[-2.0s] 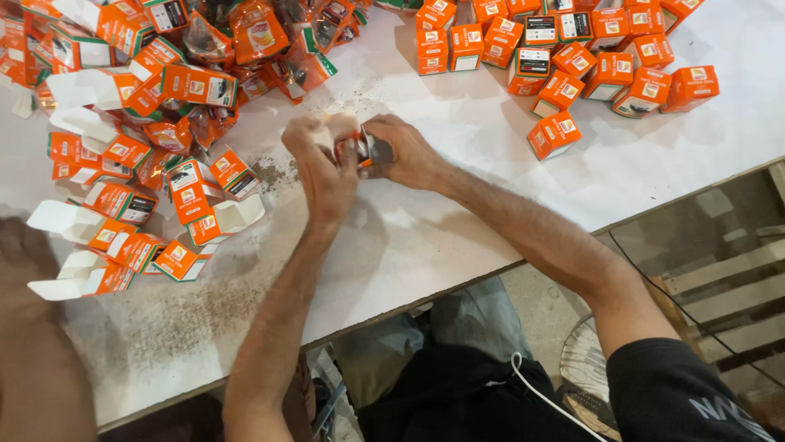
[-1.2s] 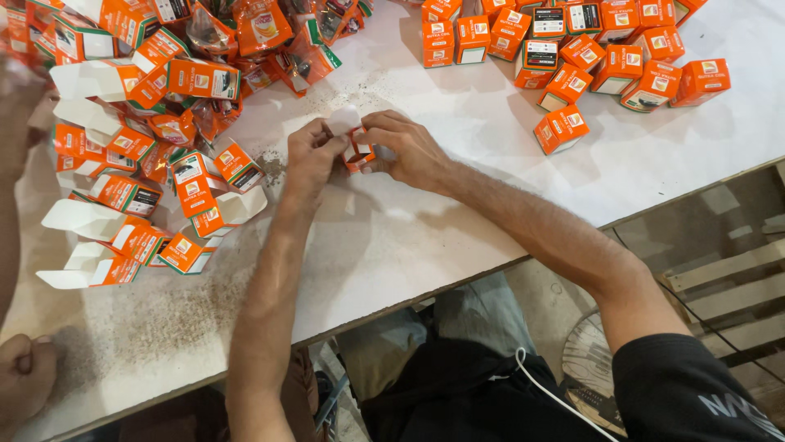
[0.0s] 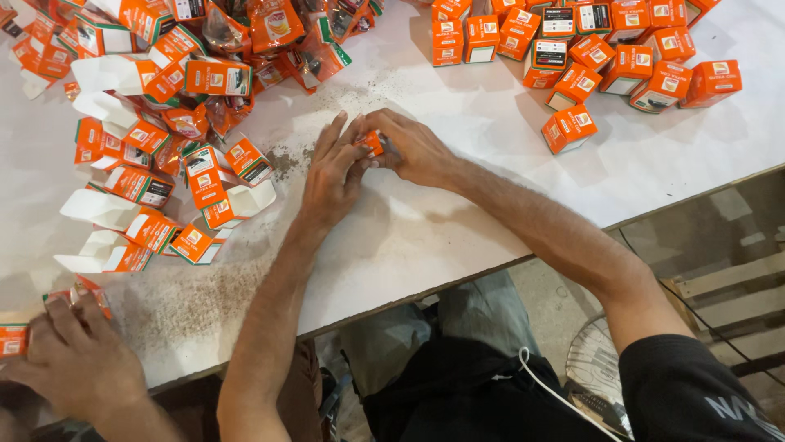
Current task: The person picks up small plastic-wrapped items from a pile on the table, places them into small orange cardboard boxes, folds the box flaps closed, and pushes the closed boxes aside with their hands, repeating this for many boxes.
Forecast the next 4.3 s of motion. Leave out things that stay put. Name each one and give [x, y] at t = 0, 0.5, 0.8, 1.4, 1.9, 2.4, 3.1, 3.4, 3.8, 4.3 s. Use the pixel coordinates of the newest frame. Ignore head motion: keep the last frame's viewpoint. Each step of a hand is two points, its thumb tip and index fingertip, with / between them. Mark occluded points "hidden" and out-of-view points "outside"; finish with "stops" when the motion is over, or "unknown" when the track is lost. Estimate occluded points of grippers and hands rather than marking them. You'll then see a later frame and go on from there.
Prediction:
small orange cardboard box: [373, 145] [446, 60] stops
small orange cardboard box: hidden [342, 110] [379, 98] [375, 117] [383, 130] [370, 133] [363, 141] [369, 142] [367, 138] [377, 112]
orange and green plastic-wrapped item: [321, 55] [321, 55] [321, 55] [312, 109] [379, 126] [363, 124] hidden hidden hidden hidden
left hand: [368, 158]/[363, 150] [347, 141]/[348, 102] [319, 74]/[308, 12] [319, 115]/[310, 106] [375, 130]/[369, 113] [361, 123]/[365, 116] [355, 126]/[351, 119] [354, 136]/[358, 119] [366, 149]/[361, 139] [353, 148]/[329, 118]
right hand: [370, 166]/[362, 129] [352, 154]/[359, 89] [378, 123]/[387, 67] [382, 143]/[376, 102] [377, 158]/[373, 115] [372, 156]/[379, 101] [368, 162]/[365, 124] [370, 163]/[374, 128] [371, 164]/[383, 122] [387, 130]/[379, 85]

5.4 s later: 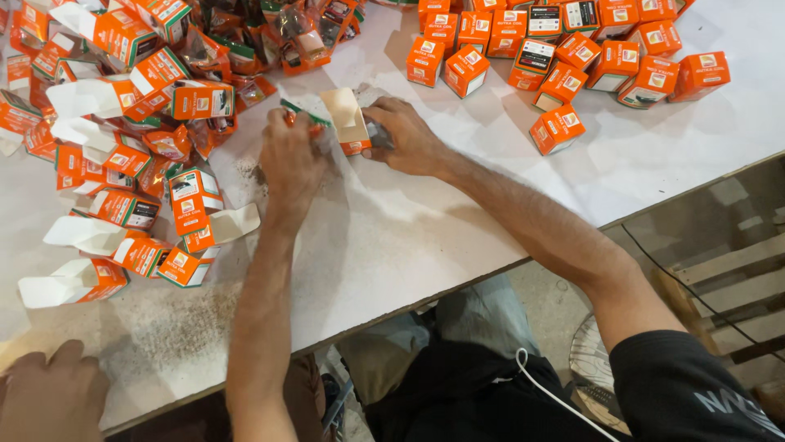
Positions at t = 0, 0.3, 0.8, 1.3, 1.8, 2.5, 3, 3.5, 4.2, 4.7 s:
small orange cardboard box: [353, 133] [358, 155] [365, 155] [348, 159] [345, 159] [351, 159] [352, 156] [394, 89] [458, 60] [458, 60]
small orange cardboard box: hidden hidden hidden hidden hidden hidden [403, 40] [403, 40] [405, 59] [359, 111]
orange and green plastic-wrapped item: [303, 119] [313, 146] [350, 154] [340, 158] [336, 160] hidden hidden hidden hidden hidden
left hand: [314, 150]/[308, 122] [335, 157]/[318, 164] [353, 164]/[349, 148] [336, 162]/[321, 138] [300, 159]/[320, 153] [353, 188]/[347, 159] [346, 184]/[346, 176] [338, 166]/[326, 146] [406, 57]/[401, 36] [327, 67]/[314, 38]
right hand: [368, 158]/[358, 118] [363, 186]/[357, 151] [365, 188]/[358, 150] [357, 196]/[345, 141] [361, 191]/[344, 158] [361, 186]/[367, 147] [357, 189]/[364, 148] [398, 116]/[405, 75] [403, 85]/[417, 18] [362, 134]/[354, 93]

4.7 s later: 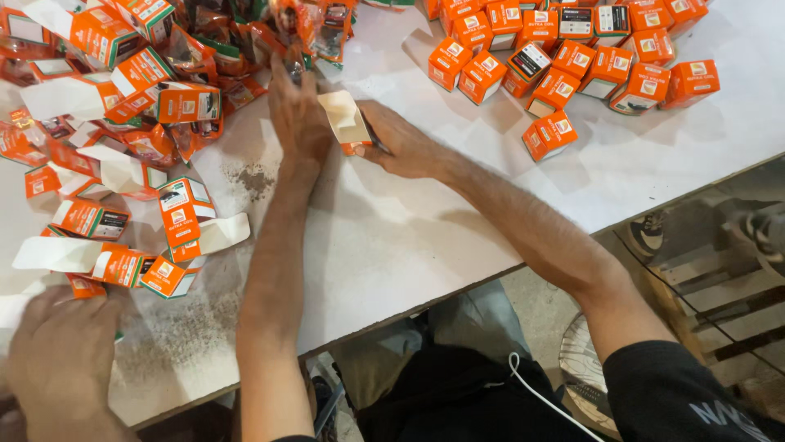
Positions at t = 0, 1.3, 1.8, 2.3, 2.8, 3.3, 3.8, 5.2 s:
small orange cardboard box: [352, 129] [381, 224] [366, 230] [374, 226] [372, 203] [361, 189] [365, 204] [424, 119]
orange and green plastic-wrapped item: [294, 55] [362, 204] [351, 203] hidden hidden hidden hidden hidden
orange and green plastic-wrapped item: hidden [305, 121] [305, 121] [305, 121] [305, 121] [305, 121] [305, 121] [310, 162]
left hand: [319, 82]/[305, 53] [368, 221]/[354, 208] [356, 213]/[358, 207] [361, 202]/[353, 192] [370, 210]/[368, 199] [359, 204]/[355, 192] [361, 223]/[356, 219] [329, 198]/[331, 178]
right hand: [355, 152]/[347, 111] [378, 254]/[375, 211] [374, 248]/[362, 210] [379, 244]/[369, 211] [376, 225]/[386, 186] [361, 215]/[363, 171] [361, 229]/[358, 185] [381, 212]/[376, 175]

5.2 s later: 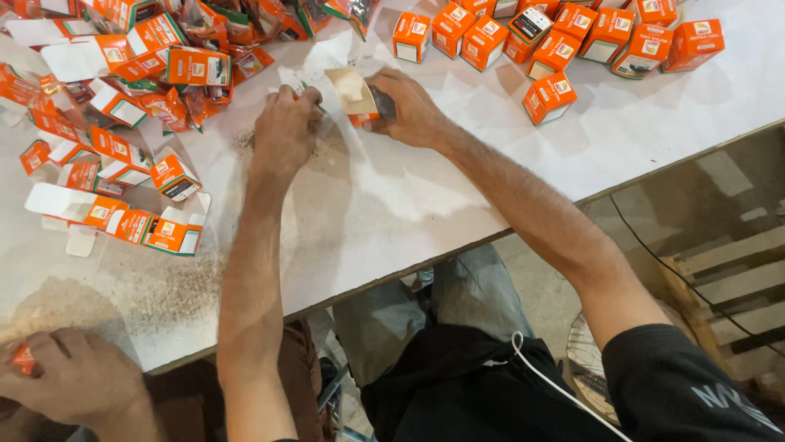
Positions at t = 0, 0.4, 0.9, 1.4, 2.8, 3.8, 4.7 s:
small orange cardboard box: [359, 104] [363, 125] [362, 128] [353, 134] [355, 129] [424, 33] [424, 33]
small orange cardboard box: hidden hidden hidden hidden hidden [377, 56] [367, 126]
orange and green plastic-wrapped item: [307, 104] [337, 121] [352, 123] [346, 126] hidden hidden hidden
orange and green plastic-wrapped item: [352, 12] [352, 12] [352, 12] [352, 12] [352, 12] outside [339, 104]
left hand: [318, 118]/[320, 97] [344, 131]/[317, 108] [345, 121]/[345, 114] [338, 115]/[333, 117] [351, 150]/[348, 142] outside [355, 123]/[343, 102]
right hand: [367, 129]/[361, 90] [352, 158]/[352, 124] [351, 162]/[347, 126] [356, 159]/[353, 100] [354, 160]/[350, 104] [362, 82]/[383, 34] [356, 156]/[358, 124]

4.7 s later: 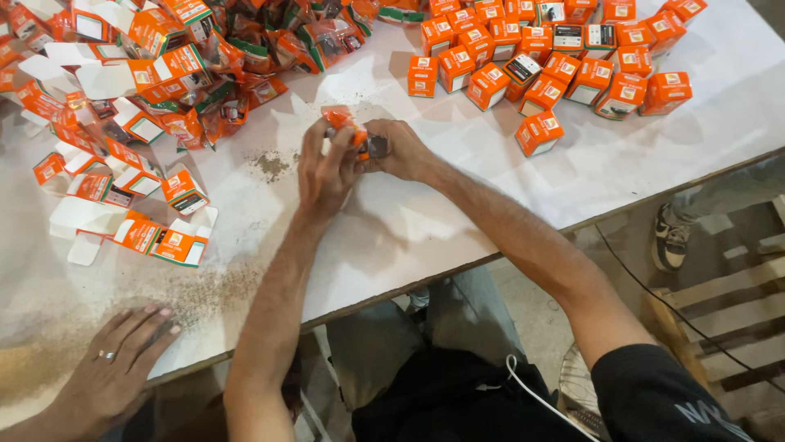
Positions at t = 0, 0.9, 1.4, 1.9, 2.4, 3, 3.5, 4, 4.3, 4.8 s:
small orange cardboard box: [368, 146] [358, 150] [336, 158] [348, 151] [354, 146] [408, 73] [440, 51] stops
orange and green plastic-wrapped item: [343, 128] [353, 142] hidden hidden hidden hidden hidden hidden hidden hidden
left hand: [358, 142]/[349, 125] [346, 137]/[341, 134] [328, 140]/[330, 138] [377, 153]/[376, 130] [375, 154]/[374, 144] [367, 144]/[361, 119] [361, 120]/[353, 89] outside outside [286, 36]/[262, 21]
right hand: [357, 172]/[359, 145] [357, 170]/[360, 116] [359, 173]/[347, 139] [381, 159]/[386, 124] [378, 161]/[385, 121] [430, 80]/[440, 33] [394, 109]/[378, 58] [366, 81]/[344, 34] [358, 85]/[333, 45] [370, 115]/[354, 68]

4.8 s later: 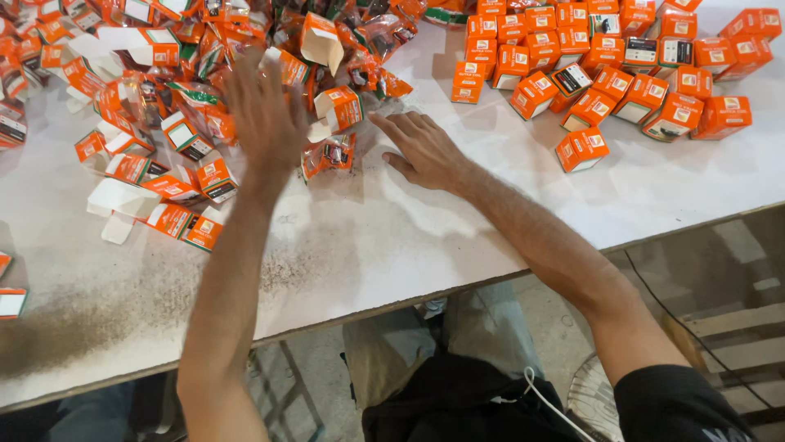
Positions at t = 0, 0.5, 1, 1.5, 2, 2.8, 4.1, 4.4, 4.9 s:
small orange cardboard box: [340, 110] [409, 130] [393, 151] [406, 155] [404, 155] [392, 155] [472, 83] stops
small orange cardboard box: hidden [295, 127] [295, 127] [295, 127] [295, 127] [295, 127] [315, 131] [420, 115] [419, 118]
orange and green plastic-wrapped item: [329, 156] [329, 156] [352, 151] [398, 153] [397, 150] hidden hidden hidden hidden
orange and green plastic-wrapped item: [383, 81] [383, 81] [383, 81] [383, 81] [383, 81] [383, 81] [383, 81] [377, 94] [369, 114]
left hand: [304, 76]/[280, 62] [384, 138]/[401, 122] [355, 158]/[350, 133] [392, 164]/[392, 137] [391, 147]/[379, 121] [386, 142]/[383, 138] [322, 147]/[315, 112] [384, 94]/[392, 45] [385, 141]/[374, 117]
right hand: [386, 159]/[372, 112] [409, 136]/[402, 107] [398, 175]/[395, 139] [399, 179]/[395, 142] [400, 181]/[396, 141] [399, 175]/[399, 145] [435, 120]/[457, 66] [418, 143]/[424, 88] [422, 144]/[427, 98]

